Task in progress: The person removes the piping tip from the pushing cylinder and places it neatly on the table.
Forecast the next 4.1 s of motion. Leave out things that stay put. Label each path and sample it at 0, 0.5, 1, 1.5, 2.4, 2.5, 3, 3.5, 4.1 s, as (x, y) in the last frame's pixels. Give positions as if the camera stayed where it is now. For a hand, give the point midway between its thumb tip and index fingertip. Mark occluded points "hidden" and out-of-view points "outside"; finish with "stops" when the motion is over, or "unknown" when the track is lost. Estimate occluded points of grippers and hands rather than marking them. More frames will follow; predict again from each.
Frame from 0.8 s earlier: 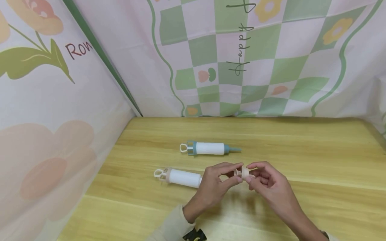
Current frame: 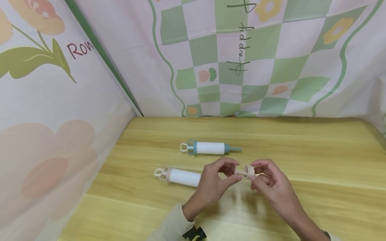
long beige piping tip: (244, 173) (246, 174) (248, 179) (245, 180) (253, 183) (254, 184) (258, 185) (259, 187) (260, 189)
beige screw ring: (251, 172) (255, 172) (264, 176) (269, 177) (282, 183) (282, 184) (285, 186) (286, 188) (287, 191)
left hand: (249, 171) (248, 175) (248, 181) (248, 182) (255, 185) (256, 186) (260, 188) (262, 189) (262, 191)
right hand: (260, 171) (263, 171) (273, 175) (279, 176) (290, 182) (290, 183) (291, 185) (294, 190) (294, 191)

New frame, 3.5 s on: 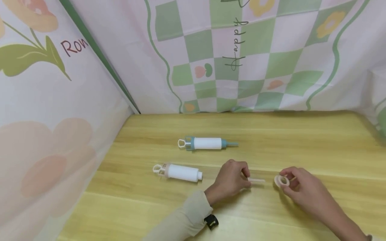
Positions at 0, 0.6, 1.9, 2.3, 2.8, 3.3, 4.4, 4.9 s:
left hand: (259, 183) (258, 184) (260, 186) (261, 185) (261, 180) (262, 180) (225, 159) (205, 150)
right hand: (289, 182) (289, 184) (292, 183) (294, 184) (292, 179) (282, 173) (271, 157) (268, 154)

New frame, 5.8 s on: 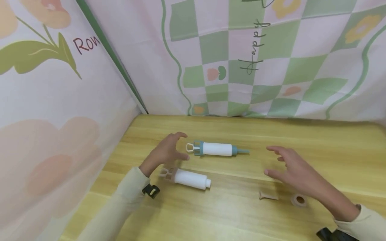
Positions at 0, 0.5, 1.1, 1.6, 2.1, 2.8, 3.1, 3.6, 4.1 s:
left hand: (196, 148) (193, 142) (197, 139) (197, 142) (200, 143) (203, 145) (205, 145) (210, 148) (211, 150)
right hand: (273, 158) (269, 154) (266, 146) (261, 147) (258, 149) (248, 149) (245, 148) stops

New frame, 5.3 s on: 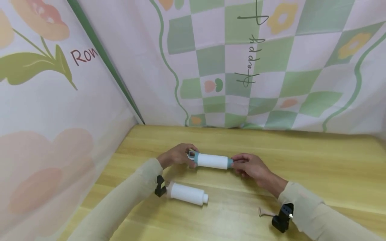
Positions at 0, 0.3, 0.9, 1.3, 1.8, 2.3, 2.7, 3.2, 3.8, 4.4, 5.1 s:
white piping cylinder with teal handle: (209, 161) (210, 159) (218, 160) (219, 161) (225, 164) (227, 167) (229, 170) (231, 173) stops
teal piping tip with collar: (231, 163) (232, 161) (242, 164) (244, 164) (252, 167) (255, 171) (258, 176) (262, 178) (264, 175) (266, 176) (263, 175)
left hand: (205, 161) (207, 160) (213, 161) (215, 161) (219, 162) (221, 165) (222, 168) (224, 170) (224, 170) (227, 171) (224, 169)
right hand: (239, 161) (241, 160) (250, 160) (253, 161) (260, 164) (264, 168) (268, 174) (272, 175) (274, 171) (273, 173) (271, 171)

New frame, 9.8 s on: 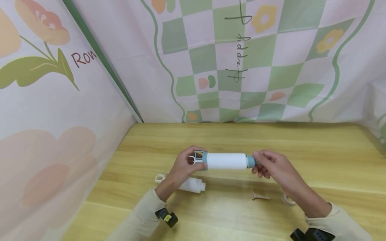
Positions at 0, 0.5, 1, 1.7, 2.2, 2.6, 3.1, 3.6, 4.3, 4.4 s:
white piping cylinder with teal handle: (222, 161) (221, 161) (221, 160) (222, 161) (219, 160) (217, 160) (217, 164) (214, 162) (205, 151) (205, 151)
left hand: (214, 159) (214, 159) (213, 159) (214, 159) (211, 158) (209, 158) (210, 161) (206, 160) (200, 153) (199, 152)

